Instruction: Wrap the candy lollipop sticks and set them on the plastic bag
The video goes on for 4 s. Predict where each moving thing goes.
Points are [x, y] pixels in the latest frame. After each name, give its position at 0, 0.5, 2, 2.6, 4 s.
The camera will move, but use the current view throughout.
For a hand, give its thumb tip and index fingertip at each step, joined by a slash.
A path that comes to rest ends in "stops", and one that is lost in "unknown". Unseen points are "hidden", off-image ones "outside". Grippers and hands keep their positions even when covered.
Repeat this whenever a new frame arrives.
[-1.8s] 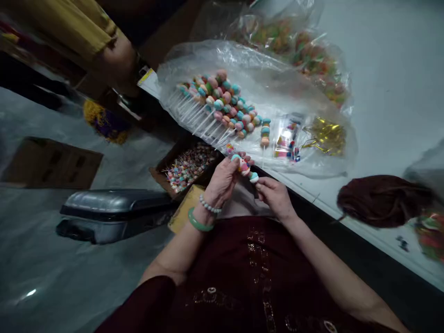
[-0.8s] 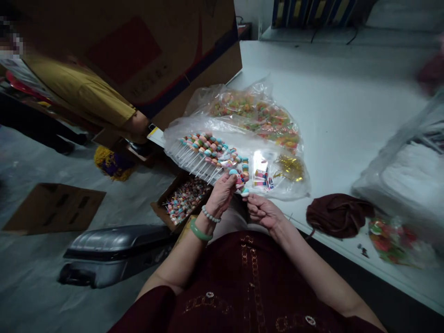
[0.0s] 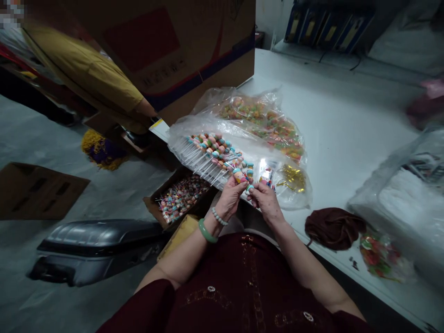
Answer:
left hand: [250, 183]/[244, 179] [238, 169]/[238, 170] [244, 178]/[240, 179] [236, 173]/[239, 175] [240, 174]/[244, 180]
right hand: [250, 188]/[250, 191] [243, 188]/[249, 196] [244, 193]/[246, 189] [242, 194]/[240, 187] [245, 192]/[245, 194]

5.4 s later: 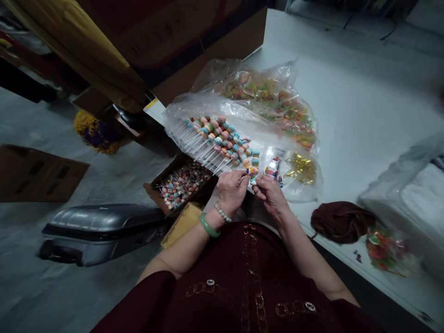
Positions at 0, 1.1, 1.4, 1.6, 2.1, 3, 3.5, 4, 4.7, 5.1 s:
clear printed candy wrapper: [250, 170] [250, 167] [247, 168] [243, 170] [244, 172] [250, 168] [244, 167] [244, 167] [244, 163] [244, 161]
left hand: [250, 177]/[248, 176] [253, 175]/[250, 176] [249, 169]/[243, 166] [242, 159]/[247, 165] [246, 165]/[251, 171] [257, 169]/[256, 172] [247, 159]/[245, 160] [241, 160]/[248, 164] [251, 167]/[248, 168] [247, 172]/[246, 172]

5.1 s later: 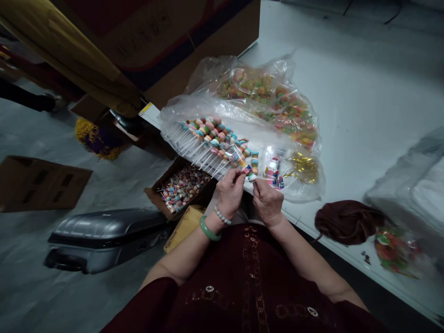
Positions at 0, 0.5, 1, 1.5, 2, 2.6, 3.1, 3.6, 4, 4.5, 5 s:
clear printed candy wrapper: [241, 163] [242, 164] [239, 170] [241, 171] [244, 174] [242, 173] [240, 174] [241, 172] [248, 168] [248, 168] [244, 169]
left hand: [245, 175]/[244, 175] [243, 174]/[245, 174] [251, 185]/[250, 190] [239, 164]/[240, 165] [248, 169]/[253, 173] [247, 165]/[245, 166] [252, 171]/[249, 171] [255, 170]/[254, 172] [246, 166]/[249, 165] [258, 170]/[255, 169] [252, 166]/[251, 172]
right hand: [258, 184]/[253, 185] [258, 185]/[252, 187] [254, 186]/[252, 192] [250, 183]/[249, 187] [250, 179]/[253, 189] [251, 178]/[252, 184] [252, 177]/[254, 187] [253, 180]/[250, 184] [257, 176]/[261, 181] [255, 173]/[257, 180] [255, 177]/[256, 183]

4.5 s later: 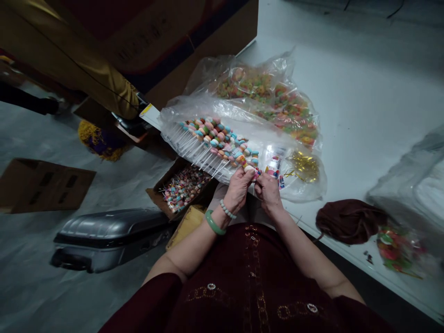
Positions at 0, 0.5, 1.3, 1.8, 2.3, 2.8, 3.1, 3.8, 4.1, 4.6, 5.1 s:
left hand: [257, 170]/[254, 169] [251, 166]/[251, 171] [250, 166]/[247, 171] [251, 167]/[250, 171] [253, 171]/[252, 175] [248, 177]/[246, 175] [250, 179]/[250, 183] [252, 181]/[252, 187] [253, 174]/[249, 184] [250, 176]/[248, 181] [250, 173]/[246, 184]
right hand: [254, 173]/[256, 180] [254, 176]/[255, 182] [255, 174]/[256, 180] [256, 176]/[253, 180] [251, 176]/[248, 179] [255, 183]/[252, 187] [257, 188]/[255, 192] [259, 180]/[258, 185] [253, 188]/[250, 190] [256, 184]/[253, 186] [255, 181]/[251, 182]

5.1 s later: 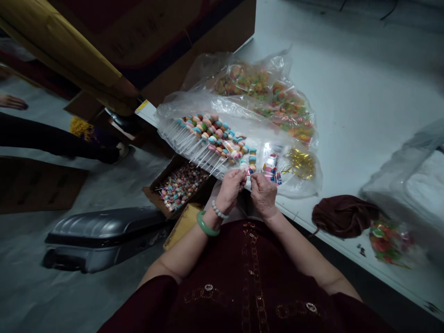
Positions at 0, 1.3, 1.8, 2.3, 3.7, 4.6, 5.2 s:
pastel marshmallow lollipop stick: [239, 159] [229, 161] [231, 165] [234, 164] [245, 175] [249, 176] [259, 172]
clear printed candy wrapper: [239, 159] [229, 161] [231, 165] [234, 163] [245, 174] [250, 175] [260, 171]
left hand: [249, 169]/[244, 180] [243, 168]/[244, 173] [245, 171]/[251, 174] [245, 175]/[246, 178] [243, 186]/[243, 191] [244, 187]/[242, 194] [252, 182]/[248, 189]

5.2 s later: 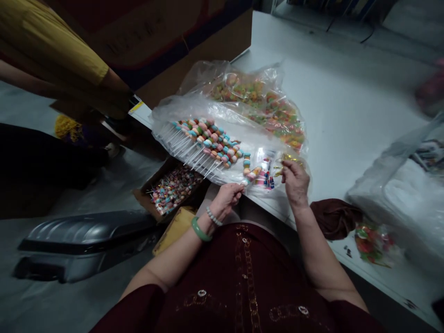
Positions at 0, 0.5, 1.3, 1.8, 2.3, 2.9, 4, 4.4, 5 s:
pastel marshmallow lollipop stick: [253, 176] [258, 173] [258, 174] [257, 176] [265, 221] [261, 222] [207, 219] [179, 206] hidden
clear printed candy wrapper: [253, 175] [259, 171] [259, 173] [259, 176] [267, 222] [262, 224] [207, 219] [179, 206] hidden
gold twist tie: [280, 172] [251, 184] [248, 184] [248, 188] [246, 207] [246, 196] [220, 214] hidden hidden
left hand: [245, 185]/[242, 193] [255, 183]/[248, 191] [249, 180]/[246, 187] [251, 184]/[244, 193] [248, 211]/[242, 212] [230, 192]/[243, 200] [203, 224]/[205, 222] [183, 208]/[179, 211] [198, 191]/[196, 193]
right hand: [283, 168]/[279, 164] [253, 183]/[251, 186] [252, 186]/[249, 187] [248, 190]/[250, 188] [248, 215]/[245, 215] [248, 200]/[250, 205] [224, 212]/[228, 217] [241, 205]/[241, 205] [261, 186]/[260, 184]

